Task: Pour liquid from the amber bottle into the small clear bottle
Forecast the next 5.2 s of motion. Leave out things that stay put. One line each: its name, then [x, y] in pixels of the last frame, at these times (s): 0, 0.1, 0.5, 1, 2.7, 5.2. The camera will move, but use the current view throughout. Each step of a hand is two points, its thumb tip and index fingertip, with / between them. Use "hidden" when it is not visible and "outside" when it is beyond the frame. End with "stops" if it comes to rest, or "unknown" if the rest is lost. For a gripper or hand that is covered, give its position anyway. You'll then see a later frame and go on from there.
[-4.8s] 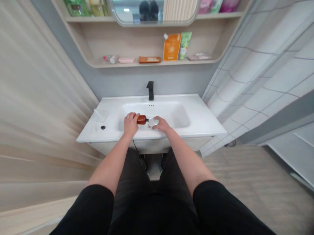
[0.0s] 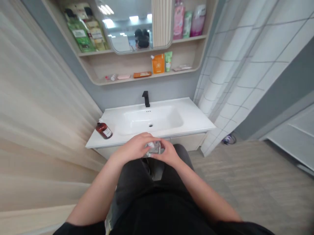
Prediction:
small clear square bottle: [155, 148] [155, 148] [154, 147] [155, 146] [178, 128] [192, 113]
white pump cap with tube: [151, 144] [151, 143] [152, 142] [154, 140] [184, 126] [195, 108]
left hand: [150, 145]/[162, 140] [151, 147]/[161, 136] [150, 147]/[153, 131] [153, 144]/[153, 129] [140, 134]/[139, 127] unknown
right hand: [150, 155]/[154, 142] [150, 156]/[153, 141] [151, 156]/[154, 141] [153, 154]/[156, 140] [175, 130]/[183, 125] [164, 124]/[162, 123]

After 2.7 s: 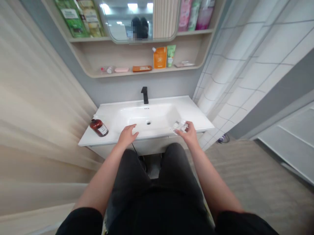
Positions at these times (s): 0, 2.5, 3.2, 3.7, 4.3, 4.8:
small clear square bottle: [179, 128] [193, 113] stops
white pump cap with tube: [185, 126] [196, 108] stops
small clear square bottle: hidden hidden [143, 118] [150, 124] stops
white pump cap with tube: hidden hidden [137, 114] [145, 120] stops
right hand: [175, 130]/[183, 124] [163, 122]/[161, 121] [164, 122]/[163, 121] [155, 125]/[153, 119] [147, 130]/[149, 122] [148, 130]/[150, 122]

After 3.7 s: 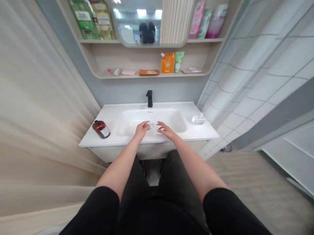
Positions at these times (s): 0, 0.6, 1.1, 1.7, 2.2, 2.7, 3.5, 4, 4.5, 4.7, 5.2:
white pump cap with tube: [149, 124] [148, 124] [150, 125] [150, 125] [149, 124] [147, 122] [143, 120] [144, 120] [141, 122] [123, 133] [83, 141]
left hand: [152, 124]/[150, 122] [152, 127]/[148, 125] [154, 129]/[150, 125] [154, 129]/[150, 125] [153, 130]/[150, 121] [151, 126]/[149, 122] [146, 123]/[146, 119] [146, 123]/[147, 118] [145, 124]/[144, 121] [128, 134]/[123, 131] [86, 138]/[81, 142]
right hand: [158, 130]/[157, 124] [150, 134]/[152, 126] [151, 134]/[153, 126] [151, 134]/[153, 126] [151, 134]/[153, 126] [151, 134]/[153, 125] [151, 134]/[153, 124] [152, 134]/[153, 124] [152, 133]/[154, 124] stops

